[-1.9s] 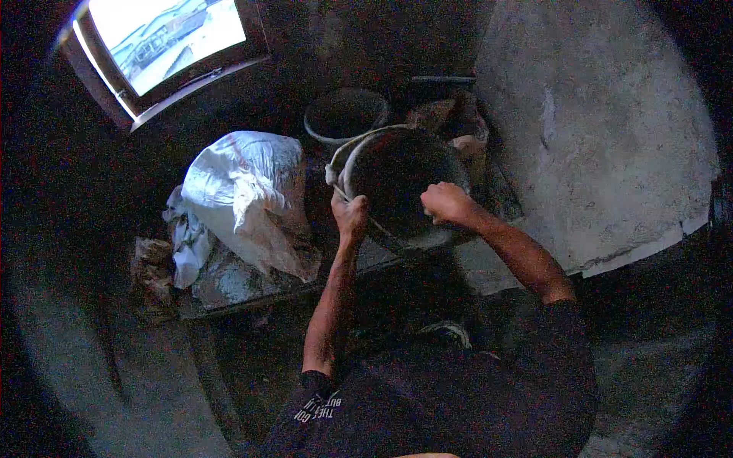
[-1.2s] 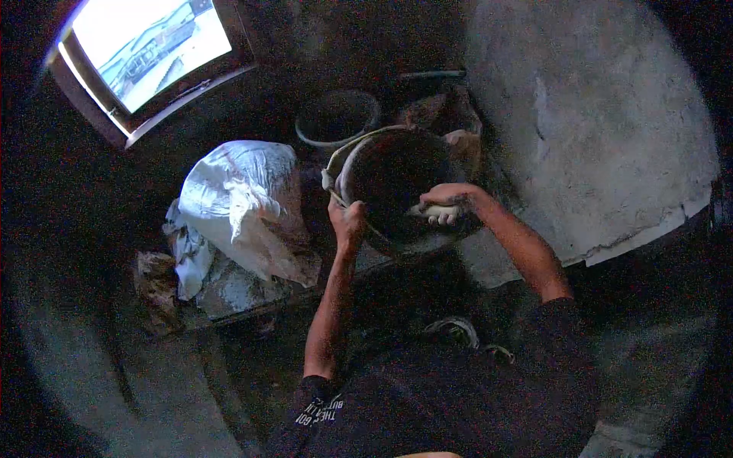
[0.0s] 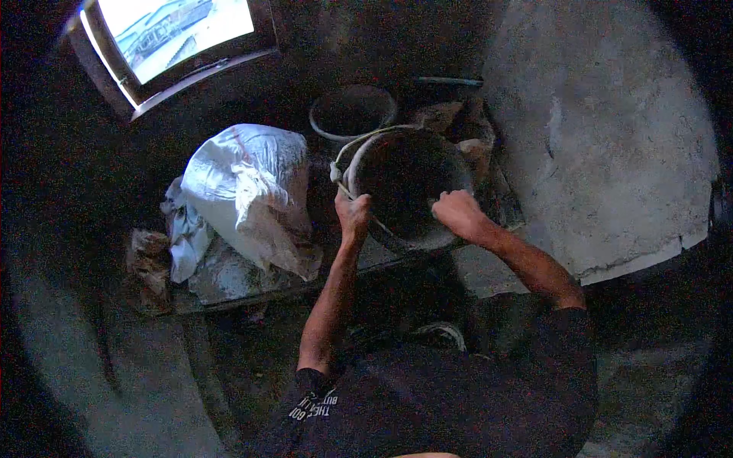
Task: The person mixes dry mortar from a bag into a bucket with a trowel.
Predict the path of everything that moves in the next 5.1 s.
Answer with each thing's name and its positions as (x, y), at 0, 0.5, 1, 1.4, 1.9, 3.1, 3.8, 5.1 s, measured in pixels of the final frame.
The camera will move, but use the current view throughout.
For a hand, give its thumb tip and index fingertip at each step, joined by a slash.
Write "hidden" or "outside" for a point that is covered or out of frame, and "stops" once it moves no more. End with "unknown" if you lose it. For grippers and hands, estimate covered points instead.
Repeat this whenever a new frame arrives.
large mixing bucket with wire handle: (409, 189) (402, 186) (398, 185) (398, 184) (390, 181) stops
trowel with pale handle: (432, 203) (410, 205) (430, 175) (413, 207) (413, 168) (407, 162) (405, 195) (409, 190)
left hand: (366, 195)/(358, 178) (357, 197)/(347, 183) (355, 196)/(344, 178) (357, 195)/(346, 183) (350, 191)/(336, 178) (343, 186)/(329, 178) (345, 188)/(329, 174) (344, 187)/(330, 180)
right hand: (448, 212)/(450, 212) (419, 219)/(424, 213) (440, 193)/(441, 188) (425, 207)/(427, 206) (428, 181)/(430, 180) (419, 174)/(420, 174) (421, 189)/(423, 188) (420, 188)/(422, 187)

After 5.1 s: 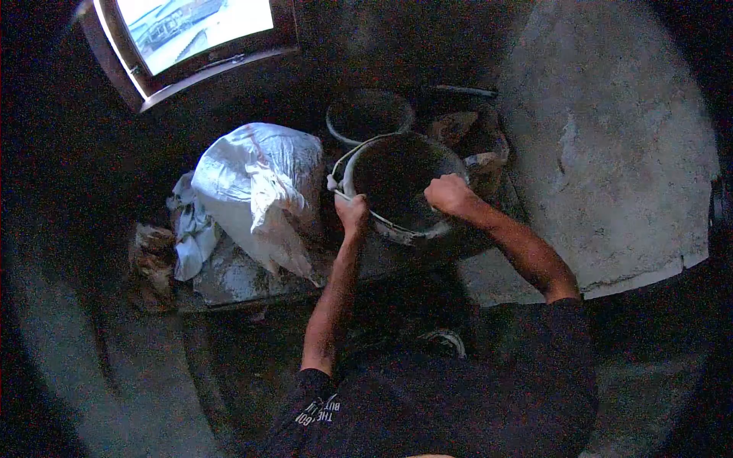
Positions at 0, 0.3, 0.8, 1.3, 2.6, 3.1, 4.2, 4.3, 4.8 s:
large mixing bucket with wire handle: (405, 189) (404, 188) (404, 187) (404, 190) (419, 203) (419, 201) (407, 193) stops
trowel with pale handle: (426, 200) (413, 204) (429, 186) (440, 190) (431, 210) (445, 202) (442, 179) (437, 178) (429, 181)
left hand: (362, 195)/(346, 186) (362, 196)/(346, 185) (361, 194)/(345, 181) (363, 197)/(349, 183) (379, 218)/(367, 198) (380, 217)/(369, 198) (373, 211)/(358, 197) stops
right hand: (437, 199)/(439, 198) (431, 205)/(428, 200) (443, 193)/(439, 184) (452, 194)/(450, 191) (437, 216)/(440, 208) (464, 216)/(454, 204) (459, 190)/(459, 186) (449, 191)/(450, 186) (435, 212)/(439, 211)

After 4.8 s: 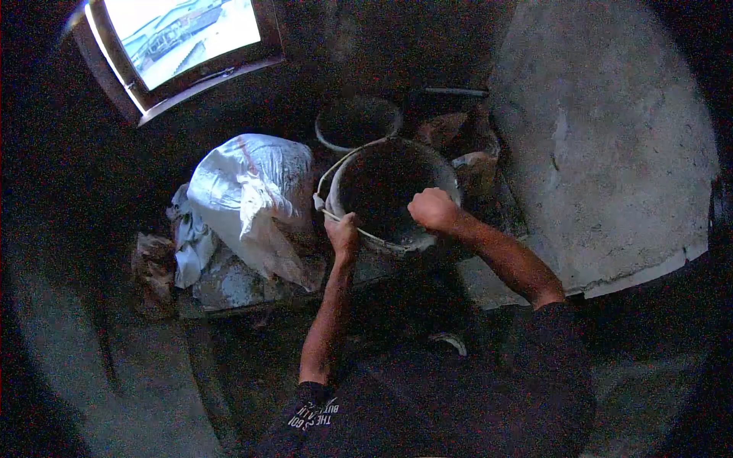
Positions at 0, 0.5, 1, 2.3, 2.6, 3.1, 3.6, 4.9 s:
trowel with pale handle: (414, 185) (405, 188) (409, 202) (509, 129) (507, 133) (487, 142) (459, 141) (510, 155)
brown paper mortar bag: (464, 143) (464, 143) (464, 143) (464, 139) (463, 138) (463, 140) (465, 142) (490, 162)
left hand: (355, 213)/(339, 202) (350, 207)/(340, 203) (349, 209)/(316, 201) (473, 171)/(475, 161) (490, 189)/(489, 178) (504, 205)/(501, 195) (501, 202)/(502, 187) (459, 147)/(449, 131)
right hand: (421, 216)/(424, 215) (422, 207)/(422, 196) (427, 215)/(426, 205) (541, 146)/(540, 143) (524, 146)/(523, 145) (498, 154)/(501, 143) (465, 148)/(465, 132) (516, 168)/(521, 161)

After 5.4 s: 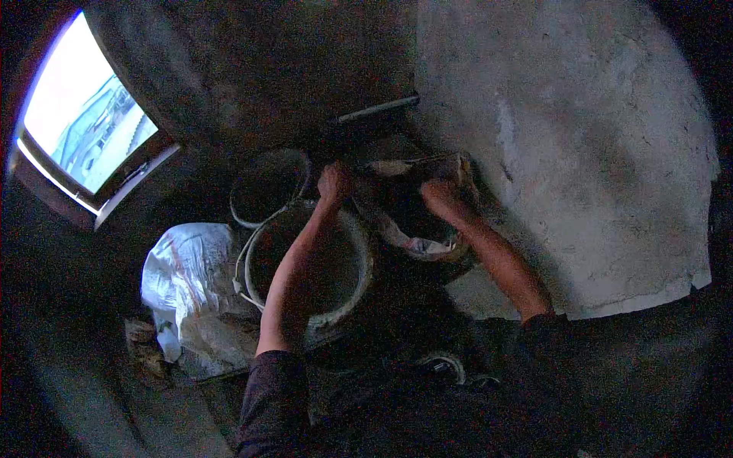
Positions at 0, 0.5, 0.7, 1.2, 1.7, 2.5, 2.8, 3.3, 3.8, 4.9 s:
trowel with pale handle: (421, 190) (420, 192) (416, 191) (415, 202) (414, 205) (408, 229) (331, 271) (315, 279) (331, 263) (330, 271)
brown paper mortar bag: (415, 207) (415, 204) (415, 205) (415, 200) (417, 199) (395, 221) stops
left hand: (350, 178)/(338, 166) (361, 175)/(352, 167) (362, 175)/(353, 166) (363, 173)/(351, 174) (361, 180)/(349, 169) (238, 273)/(221, 265) (260, 300)/(240, 301) (258, 305)/(250, 304) stops
right hand: (426, 189)/(427, 174) (424, 193)/(425, 198) (419, 194)/(421, 196) (420, 208)/(415, 200) (426, 221)/(423, 210) (442, 250)/(444, 227) (361, 287)/(361, 267) (337, 287)/(329, 268) (354, 271)/(348, 252) (345, 255)/(349, 253)

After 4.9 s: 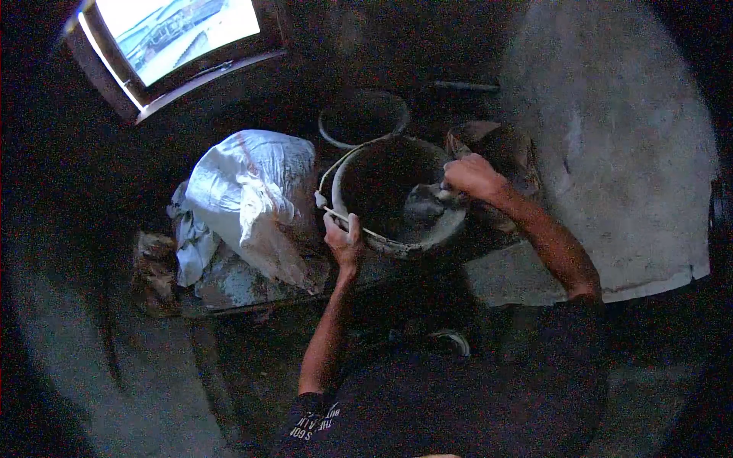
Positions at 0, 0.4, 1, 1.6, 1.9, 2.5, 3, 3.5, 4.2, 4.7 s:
trowel with pale handle: (435, 195) (429, 175) (426, 177) (427, 179) (429, 180) (413, 202) (428, 205) (417, 179) (417, 210) (408, 180)
right hand: (455, 181)/(457, 181) (448, 177)/(448, 177) (445, 190)/(445, 189) (443, 193)/(441, 190) (444, 189)/(443, 186) (428, 205)/(426, 201) (438, 199)/(442, 198) (428, 189)/(430, 187) (436, 209)/(438, 209) (420, 189)/(418, 185)

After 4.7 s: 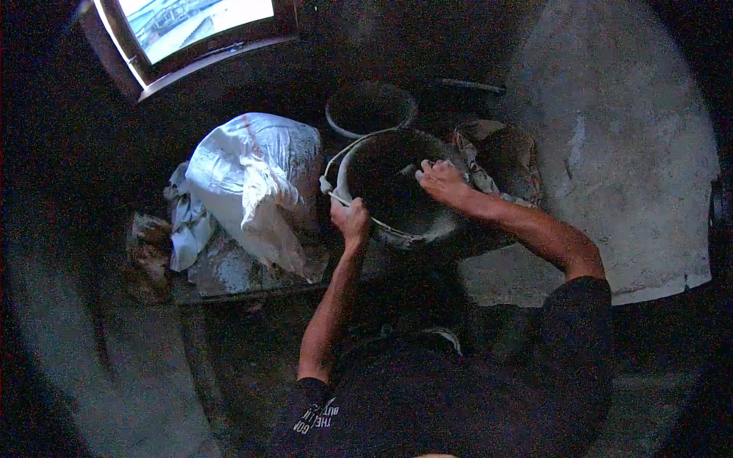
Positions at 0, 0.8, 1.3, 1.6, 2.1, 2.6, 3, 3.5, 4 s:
trowel with pale handle: (415, 172) (405, 205) (427, 176) (426, 188) (417, 210) (415, 171) (422, 175) (422, 185) (421, 196)
right hand: (425, 182)/(424, 177) (423, 209)/(423, 205) (441, 190)/(440, 181) (438, 202)/(438, 194) (437, 209)/(432, 202) (429, 181)/(432, 180) (432, 189)/(433, 187) (415, 191)/(415, 189) (434, 186)/(429, 177)

